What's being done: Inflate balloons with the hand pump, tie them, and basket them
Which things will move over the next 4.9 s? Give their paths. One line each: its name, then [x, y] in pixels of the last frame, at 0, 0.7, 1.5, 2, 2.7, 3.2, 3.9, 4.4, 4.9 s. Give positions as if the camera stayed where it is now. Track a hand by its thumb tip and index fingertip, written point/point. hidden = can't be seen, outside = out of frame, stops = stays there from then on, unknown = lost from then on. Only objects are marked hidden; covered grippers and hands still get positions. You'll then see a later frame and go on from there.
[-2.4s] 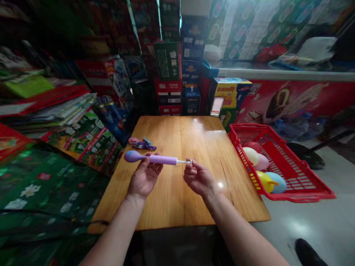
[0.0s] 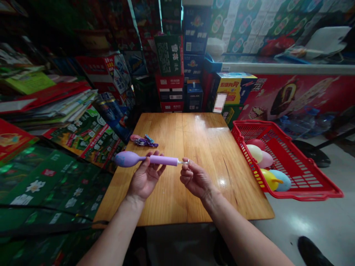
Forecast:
purple balloon: [126, 159] [129, 154] [136, 157] [132, 157] [117, 157] [121, 156] [132, 156] [122, 156] [117, 157]
purple hand pump: [164, 160] [164, 162] [168, 161] [167, 160] [155, 156] [160, 158] [165, 161] [157, 157] [155, 156]
right hand: [189, 161]/[187, 159] [184, 167]/[183, 165] [187, 162]/[187, 161] [189, 162]/[187, 160] [193, 158]/[193, 156] [191, 159]/[191, 158] [187, 162]/[186, 160] [191, 159]/[190, 158] [193, 157]/[193, 156]

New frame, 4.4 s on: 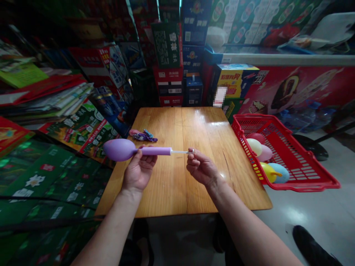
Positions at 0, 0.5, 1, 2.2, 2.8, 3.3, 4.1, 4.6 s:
purple balloon: [120, 149] [115, 151] [121, 150] [127, 146] [115, 148] [111, 152] [130, 144] [124, 153]
purple hand pump: [156, 151] [154, 150] [158, 152] [164, 155] [155, 151] [153, 151] [166, 155] [164, 156]
left hand: [142, 150]/[145, 147] [142, 150]/[144, 146] [142, 151]/[144, 147] [149, 153]/[151, 148] [141, 151]/[143, 147] [142, 151]/[143, 146] [152, 154]/[153, 149] [149, 153]/[152, 149]
right hand: [191, 153]/[190, 151] [192, 151]/[192, 149] [189, 153]/[188, 151] [183, 156]/[181, 154] [189, 152]/[189, 150] [190, 152]/[190, 150] [185, 158]/[184, 156] [184, 157]/[183, 155]

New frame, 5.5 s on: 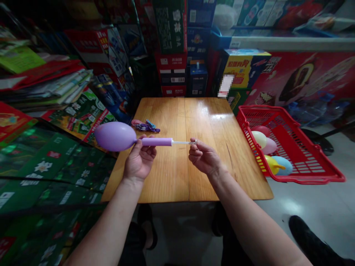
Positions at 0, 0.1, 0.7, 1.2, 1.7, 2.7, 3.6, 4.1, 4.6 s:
purple balloon: [116, 137] [109, 137] [124, 139] [127, 135] [121, 136] [107, 141] [118, 142] [122, 140] [131, 134]
purple hand pump: [157, 142] [155, 140] [167, 146] [166, 145] [163, 144] [156, 140] [162, 141] [166, 144] [169, 145]
left hand: [141, 140]/[145, 136] [140, 140]/[144, 136] [151, 143]/[154, 138] [149, 142]/[153, 138] [146, 142]/[150, 138] [142, 140]/[146, 136] [148, 141]/[151, 137] [150, 142]/[153, 138] [153, 144]/[156, 139]
right hand: [195, 142]/[192, 140] [194, 143]/[191, 140] [188, 146]/[186, 143] [189, 146]/[187, 143] [191, 145]/[189, 143] [194, 142]/[193, 141] [195, 141]/[196, 140] [192, 143]/[192, 141] [190, 143]/[189, 142]

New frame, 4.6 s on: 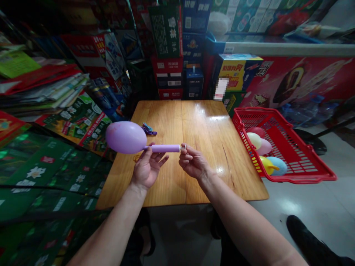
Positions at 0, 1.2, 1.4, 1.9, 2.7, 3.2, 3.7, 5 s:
purple balloon: [126, 137] [122, 139] [113, 143] [118, 138] [106, 138] [113, 144] [115, 140] [113, 140]
purple hand pump: [165, 148] [160, 148] [159, 148] [162, 150] [158, 146] [162, 148] stops
left hand: [149, 147]/[152, 142] [144, 145]/[147, 143] [142, 145]/[145, 142] [144, 146]/[147, 142] [141, 143]/[144, 139] [147, 144]/[149, 140] [147, 145]/[149, 141] [144, 146]/[148, 143]

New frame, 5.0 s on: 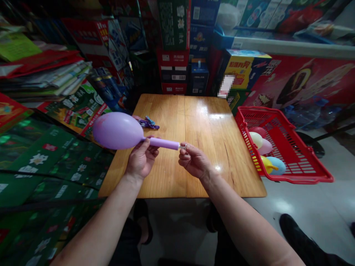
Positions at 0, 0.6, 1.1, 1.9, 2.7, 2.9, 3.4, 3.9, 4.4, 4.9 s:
purple balloon: [118, 131] [112, 135] [71, 140] [65, 144] outside outside outside outside outside outside
purple hand pump: [165, 143] [161, 149] [156, 153] [160, 138] stops
left hand: [149, 139]/[152, 136] [145, 145]/[148, 142] [114, 143]/[116, 142] [105, 150]/[107, 149] outside outside outside outside outside/[97, 262] outside
right hand: [186, 145]/[185, 144] [175, 150]/[174, 150] [164, 154]/[165, 157] [163, 145]/[167, 137] outside outside outside outside outside [97, 256]/outside

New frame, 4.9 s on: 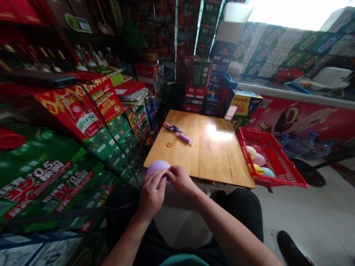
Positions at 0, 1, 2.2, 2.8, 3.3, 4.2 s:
purple balloon: [158, 171] [160, 173] [172, 174] [176, 183] [176, 175] [173, 183]
yellow rubber band: [175, 140] [175, 142] [171, 154] [174, 157] [174, 160] [172, 160]
left hand: [168, 180]/[167, 173] [161, 158]/[162, 158] [170, 155]/[170, 154] [178, 162]/[174, 157] [177, 160]/[174, 156] [182, 165]/[180, 159]
right hand: [166, 172]/[167, 178] [176, 143]/[175, 146] [171, 151]/[174, 155] [177, 157]/[181, 161] [180, 161]/[182, 162] [176, 161]/[177, 163]

